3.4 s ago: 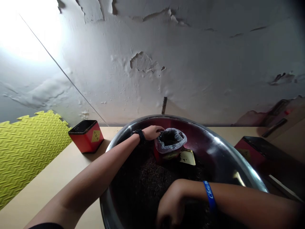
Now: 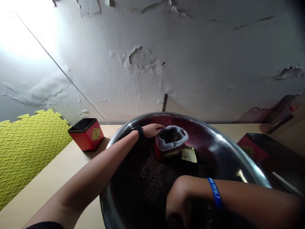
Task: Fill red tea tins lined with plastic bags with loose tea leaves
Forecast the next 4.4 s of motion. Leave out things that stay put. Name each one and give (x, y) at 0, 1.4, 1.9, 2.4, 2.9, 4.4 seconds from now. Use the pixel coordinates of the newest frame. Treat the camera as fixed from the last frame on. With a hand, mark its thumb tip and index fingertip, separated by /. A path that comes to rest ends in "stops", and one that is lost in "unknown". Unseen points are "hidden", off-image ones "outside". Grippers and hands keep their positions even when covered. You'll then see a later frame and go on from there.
clear plastic liner bag: (172, 138) (171, 137) (170, 133) (171, 128) stops
left hand: (161, 131)/(166, 128) (162, 131)/(161, 133) (159, 122)/(162, 118) (159, 119)/(159, 121) (160, 129)/(164, 128) (167, 130)/(169, 130)
right hand: outside/(176, 223) (182, 128)/(177, 126) (179, 124)/(179, 125) (183, 123)/(181, 123) (184, 129)/(178, 130) (171, 132)/(172, 132)

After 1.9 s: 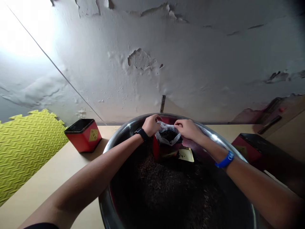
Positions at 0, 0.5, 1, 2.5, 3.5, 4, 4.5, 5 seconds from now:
black and gold tin lid: (186, 155) (186, 155) (186, 155) (186, 155) (183, 152) (181, 130) (170, 134) (165, 132)
clear plastic liner bag: (168, 134) (169, 128) (170, 132) (170, 130) (167, 137) (164, 134) (161, 130) hidden
left hand: (158, 123)/(160, 119) (158, 119)/(157, 121) (159, 130)/(162, 128) (165, 130)/(167, 130) (162, 134)/(168, 133) (160, 133)/(167, 134) (161, 133)/(162, 131) (159, 130)/(163, 130)
right hand: (177, 124)/(177, 126) (181, 124)/(179, 124) (182, 130)/(176, 131) (169, 133)/(170, 133) (183, 140)/(183, 139) (182, 127)/(181, 126) (169, 131)/(169, 129) (165, 137)/(168, 124)

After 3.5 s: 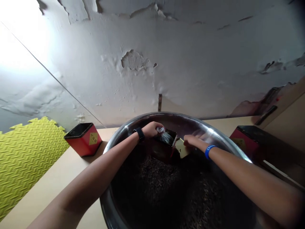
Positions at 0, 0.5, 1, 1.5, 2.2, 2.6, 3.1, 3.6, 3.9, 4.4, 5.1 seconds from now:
red tea tin: (163, 148) (161, 149) (162, 147) (160, 148) (160, 151) (159, 150) (161, 153) (161, 150) (236, 142) outside (293, 156)
black and gold tin lid: (182, 148) (177, 127) (166, 132) (160, 130) (155, 135) (156, 136) (158, 136) (163, 138) (259, 105) outside outside
clear plastic liner bag: (164, 135) (161, 132) (158, 129) hidden hidden hidden hidden hidden hidden hidden hidden
left hand: (159, 133)/(165, 131) (157, 132)/(165, 132) (159, 132)/(160, 129) (156, 129)/(161, 128) (153, 129)/(152, 129) (156, 129)/(155, 129) (158, 125)/(157, 131) (158, 127)/(156, 133) (195, 96)/(194, 97) outside (254, 139)/(245, 125)
right hand: (181, 137)/(181, 136) (179, 124)/(178, 124) (165, 129)/(166, 127) (161, 135)/(165, 122) (156, 140)/(161, 127) (157, 144)/(159, 127) (157, 147)/(159, 128) (163, 150)/(163, 132) (224, 124)/(224, 97) outside (297, 147)/outside

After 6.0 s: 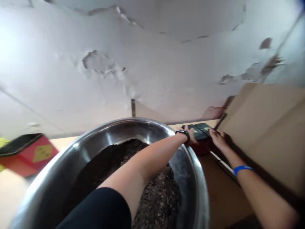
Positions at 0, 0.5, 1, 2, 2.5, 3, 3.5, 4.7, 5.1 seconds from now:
red tea tin: (206, 140) hidden hidden (196, 141) stops
black and gold tin lid: (205, 130) hidden hidden (195, 131) stops
red tea tin: (30, 156) (30, 156) (30, 159) (133, 140) (135, 147) (127, 149) (126, 153) (124, 156) (118, 157)
black and gold tin lid: (19, 144) (19, 144) (14, 146) (133, 131) (136, 139) (129, 139) (129, 143) (143, 150) hidden
red tea tin with black lid: (195, 139) hidden hidden (187, 138) stops
left hand: (204, 146)/(196, 130) (93, 121)/(97, 123) outside (126, 130)/(132, 125) (128, 138)/(134, 136) (123, 137)/(129, 136) (121, 141)/(130, 139) (123, 136)/(123, 132) (125, 137)/(127, 133)
right hand: (212, 130)/(209, 130) (98, 126)/(97, 122) (22, 154)/(20, 150) (137, 132)/(135, 129) (142, 145)/(141, 144) (133, 144)/(129, 143) (134, 148)/(134, 148) (136, 137)/(138, 135) (137, 137)/(137, 134)

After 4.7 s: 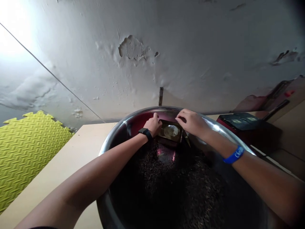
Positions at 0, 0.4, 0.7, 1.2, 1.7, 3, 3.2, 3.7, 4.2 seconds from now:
red tea tin: (169, 139) (170, 139) (167, 139) (163, 152) stops
black and gold tin lid: (186, 135) hidden hidden hidden hidden (188, 146) stops
clear plastic liner bag: (171, 131) (171, 131) (172, 126) (174, 119) (171, 122) (166, 129) (167, 129) (166, 132) (169, 136)
left hand: (160, 121)/(158, 118) (164, 122)/(164, 119) (167, 128)/(164, 127) (165, 120)/(165, 121) (159, 117)/(161, 119) (157, 124)/(156, 129) (160, 119)/(160, 118) (158, 133)/(163, 127) (153, 138)/(156, 134)
right hand: (177, 122)/(176, 120) (176, 123)/(175, 120) (174, 127)/(172, 126) (182, 111)/(182, 116) (180, 117)/(181, 121) (177, 129)/(176, 130) (178, 122)/(176, 123) (174, 135)/(174, 135) unknown

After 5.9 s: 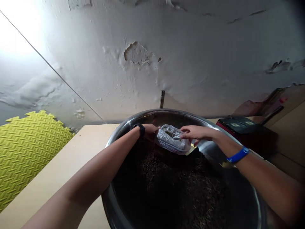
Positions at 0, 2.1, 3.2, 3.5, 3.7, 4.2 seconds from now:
red tea tin: (171, 153) (160, 148) (170, 139) (165, 140) (163, 140) (168, 142)
clear plastic liner bag: (173, 139) (161, 141) (168, 132) (166, 135) (167, 131) (168, 134)
left hand: (160, 128)/(159, 134) (161, 131)/(165, 131) (156, 127)/(162, 124) stops
right hand: (180, 135)/(179, 133) (161, 137)/(160, 142) (162, 163)/(157, 161) (169, 128)/(166, 124) (167, 133)/(161, 127) (172, 187)/(159, 182)

